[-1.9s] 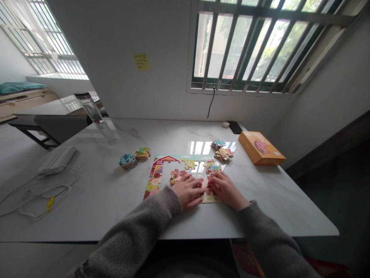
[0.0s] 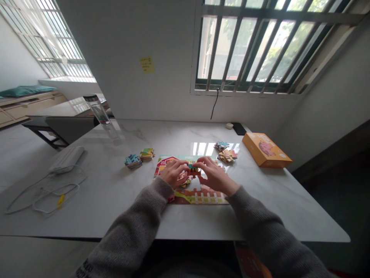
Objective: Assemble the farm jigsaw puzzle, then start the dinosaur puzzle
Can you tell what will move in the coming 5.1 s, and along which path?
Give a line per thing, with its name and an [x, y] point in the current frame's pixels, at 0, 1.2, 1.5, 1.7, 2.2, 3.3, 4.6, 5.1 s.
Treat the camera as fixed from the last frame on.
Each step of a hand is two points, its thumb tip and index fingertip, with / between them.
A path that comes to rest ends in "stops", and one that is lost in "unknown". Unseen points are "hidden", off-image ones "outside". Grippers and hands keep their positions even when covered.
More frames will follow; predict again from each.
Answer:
teal and green puzzle piece: [193, 168] [191, 166] [184, 163] [174, 163] [173, 162] [161, 167] stops
red, pink and blue puzzle piece: hidden [213, 166] [212, 166] [211, 167] [214, 166] [220, 170] [217, 173] [217, 173]
brown and green puzzle piece: hidden hidden [183, 176] [183, 176] [183, 176] [183, 176] [182, 181] [170, 168]
left hand: [188, 174]/[188, 171] [186, 173]/[186, 170] [177, 169]/[178, 165] [169, 168]/[169, 165] [169, 167]/[170, 164] [156, 172]/[156, 170] [180, 188]/[181, 182] [169, 172]/[168, 169]
right hand: [200, 175]/[191, 166] [215, 165]/[210, 163] [212, 166]/[207, 165] [211, 167]/[205, 166] [215, 165]/[210, 163] [224, 178]/[221, 170] [186, 178]/[186, 177] [183, 178]/[181, 166]

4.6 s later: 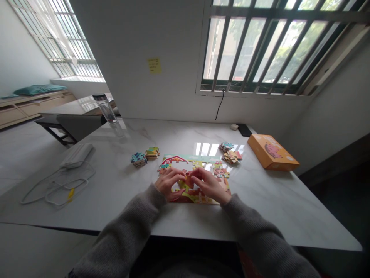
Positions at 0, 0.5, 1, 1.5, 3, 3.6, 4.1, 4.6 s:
stack of pink and green puzzle pieces: [187, 180] [187, 180] [185, 178] [198, 159] stops
brown and green puzzle piece: [187, 181] [175, 167] [174, 166] [176, 168] [170, 184] [172, 185] [175, 183] [175, 183]
pink and dark brown puzzle piece: hidden [185, 177] [192, 166] [198, 156] stops
left hand: [184, 187]/[185, 181] [174, 171]/[172, 168] [173, 170]/[171, 167] [175, 173]/[174, 170] [160, 181]/[164, 185] [166, 184]/[170, 186] [167, 187]/[172, 188] [166, 186]/[172, 185]
right hand: [191, 177]/[190, 177] [187, 178]/[186, 166] [182, 186]/[179, 168] [202, 154]/[198, 150] [177, 188]/[175, 185] [179, 188]/[174, 186] [200, 176]/[193, 175] [226, 175]/[222, 171]

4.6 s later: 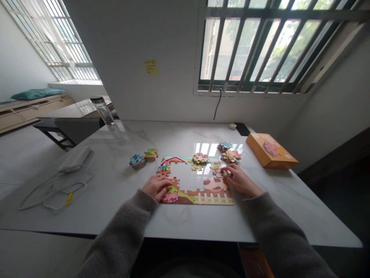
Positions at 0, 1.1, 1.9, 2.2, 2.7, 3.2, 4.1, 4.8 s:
teal and green puzzle piece: [164, 169] [164, 169] [164, 169] [164, 169] [164, 169] [164, 169] [165, 170] [185, 179]
red, pink and blue puzzle piece: [220, 173] [211, 172] [183, 186] [183, 186] [186, 183] [218, 173] stops
left hand: [166, 188]/[172, 186] [167, 187]/[173, 187] [173, 188]/[179, 187] [173, 188]/[179, 187] [171, 189]/[177, 190] [172, 188]/[177, 188] [160, 175]/[162, 169] [176, 186]/[174, 187]
right hand: [226, 175]/[221, 171] [215, 170]/[216, 172] [190, 186]/[188, 182] [189, 189]/[184, 185] [194, 179]/[187, 176] [225, 169]/[219, 165] [217, 168]/[213, 165] [190, 190]/[186, 176]

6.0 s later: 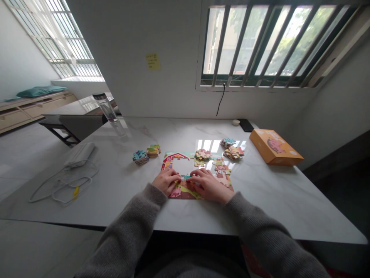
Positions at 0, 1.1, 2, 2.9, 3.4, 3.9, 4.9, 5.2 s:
red, pink and blue puzzle piece: [222, 168] [223, 171] [202, 180] [193, 181] [189, 176] [186, 172] stops
left hand: [177, 180]/[181, 181] [175, 181]/[180, 182] [176, 180]/[180, 181] [180, 186]/[186, 186] [180, 185]/[186, 186] [181, 174]/[186, 171] [185, 173]/[187, 172] [184, 170]/[187, 168]
right hand: [194, 186]/[187, 182] [228, 173]/[223, 170] [207, 173]/[202, 173] [200, 187]/[196, 180] [197, 179]/[190, 173] [192, 175]/[187, 173] [194, 172]/[191, 172] [206, 157]/[204, 155]

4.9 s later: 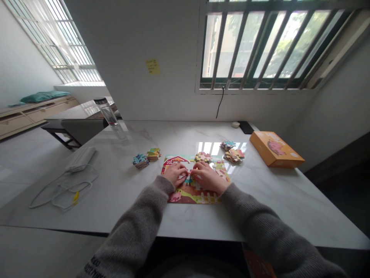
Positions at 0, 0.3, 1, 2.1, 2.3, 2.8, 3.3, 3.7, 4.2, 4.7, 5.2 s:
pink and dark brown puzzle piece: [203, 156] [203, 156] [196, 163] [193, 169] [191, 170] [193, 170] [192, 168] [194, 169] [214, 172] [213, 177] [212, 178]
left hand: [185, 176]/[188, 175] [184, 173]/[187, 171] [186, 172]/[187, 162] [186, 175]/[192, 163] [187, 172]/[191, 163] [187, 170]/[189, 164] [185, 167]/[187, 162] [190, 175]/[191, 164] [187, 174]/[190, 169] [187, 175]/[189, 173] [187, 175]/[190, 174]
right hand: [195, 175]/[191, 175] [206, 160]/[204, 158] [201, 167]/[198, 162] [195, 173]/[190, 164] [195, 172]/[192, 166] [195, 170]/[197, 172] [197, 168]/[196, 165] [200, 169]/[198, 166] [220, 170]/[221, 172] [221, 174]/[220, 174] [217, 178]/[216, 172]

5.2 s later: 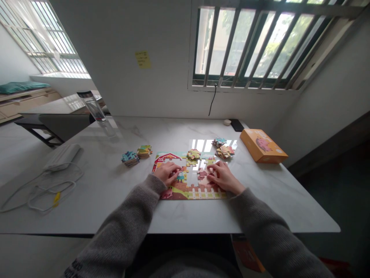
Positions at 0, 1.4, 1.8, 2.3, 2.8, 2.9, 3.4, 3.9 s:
pink and dark brown puzzle piece: [203, 175] [202, 165] [198, 169] [202, 171] stops
left hand: [178, 173]/[181, 171] [195, 165]/[194, 169] [193, 165]/[193, 169] [194, 167]/[197, 167] [196, 174]/[199, 175] [196, 174]/[198, 175] [196, 175]/[198, 175] [197, 178]/[201, 177]
right hand: [208, 175]/[207, 168] [207, 166]/[210, 168] [207, 173]/[202, 169] [208, 172]/[205, 168] [208, 173]/[203, 171] [209, 173]/[203, 171] [211, 173]/[208, 176] [210, 177]/[206, 178]

